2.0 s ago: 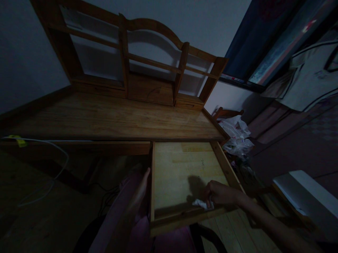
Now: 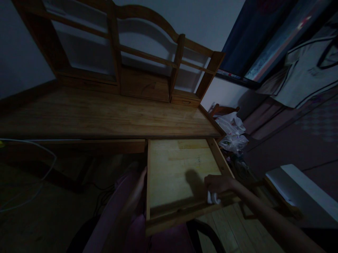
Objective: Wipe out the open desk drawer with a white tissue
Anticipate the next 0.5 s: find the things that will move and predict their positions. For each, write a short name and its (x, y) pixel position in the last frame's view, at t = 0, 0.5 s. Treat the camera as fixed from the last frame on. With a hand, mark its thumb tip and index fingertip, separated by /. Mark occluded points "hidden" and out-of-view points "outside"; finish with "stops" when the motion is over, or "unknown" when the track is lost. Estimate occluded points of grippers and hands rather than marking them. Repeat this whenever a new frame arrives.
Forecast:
white tissue: (213, 199) (170, 187)
right hand: (212, 191)/(208, 195) (184, 186)/(171, 186)

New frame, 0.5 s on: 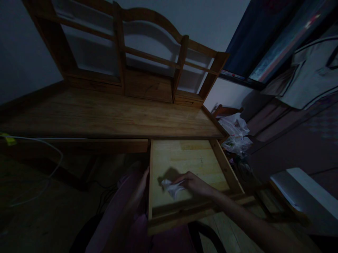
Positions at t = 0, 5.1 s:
wooden desk drawer: (190, 179) (212, 168)
left hand: (158, 168)/(164, 171) (162, 227)/(160, 208)

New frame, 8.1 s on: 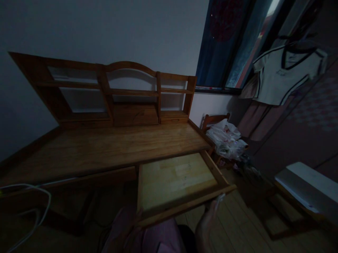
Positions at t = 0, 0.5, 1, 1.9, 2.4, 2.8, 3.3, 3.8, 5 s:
white tissue: (220, 199) (228, 197) (224, 198) (210, 198) (188, 207) (182, 206) (172, 211) (154, 225) (150, 230)
right hand: (214, 204)/(221, 196) (223, 201)/(230, 193) (220, 206)/(226, 196) (218, 217)/(232, 203) (214, 201)/(203, 194) (214, 202)/(203, 196) (212, 202)/(206, 198) stops

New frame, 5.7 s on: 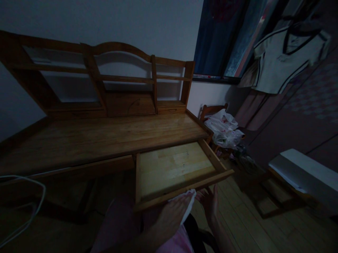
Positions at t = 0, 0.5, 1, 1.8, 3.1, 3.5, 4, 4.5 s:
white tissue: (186, 201) (216, 186) (227, 179) (214, 184) (219, 180) (207, 188) (196, 202) (149, 210)
left hand: (180, 210)/(192, 197) (215, 196)/(220, 183) (223, 191)/(232, 182) (211, 191)/(218, 180) (217, 189)/(222, 179) (206, 196)/(211, 184) (190, 220)/(203, 205) (146, 227)/(155, 210)

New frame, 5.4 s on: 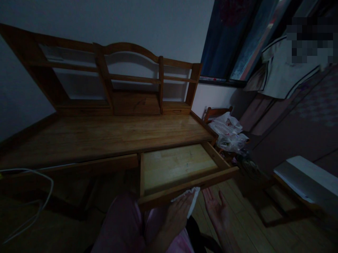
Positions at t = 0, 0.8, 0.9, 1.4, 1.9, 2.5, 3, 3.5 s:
white tissue: (190, 197) (151, 214) (153, 214) (190, 201) (186, 201) (158, 209) (181, 199) (196, 194)
left hand: (183, 208)/(194, 195) (151, 228)/(153, 214) (150, 224)/(154, 212) (184, 212)/(193, 198) (180, 211)/(190, 198) (163, 219)/(160, 203) (173, 211)/(184, 197) (192, 203)/(199, 190)

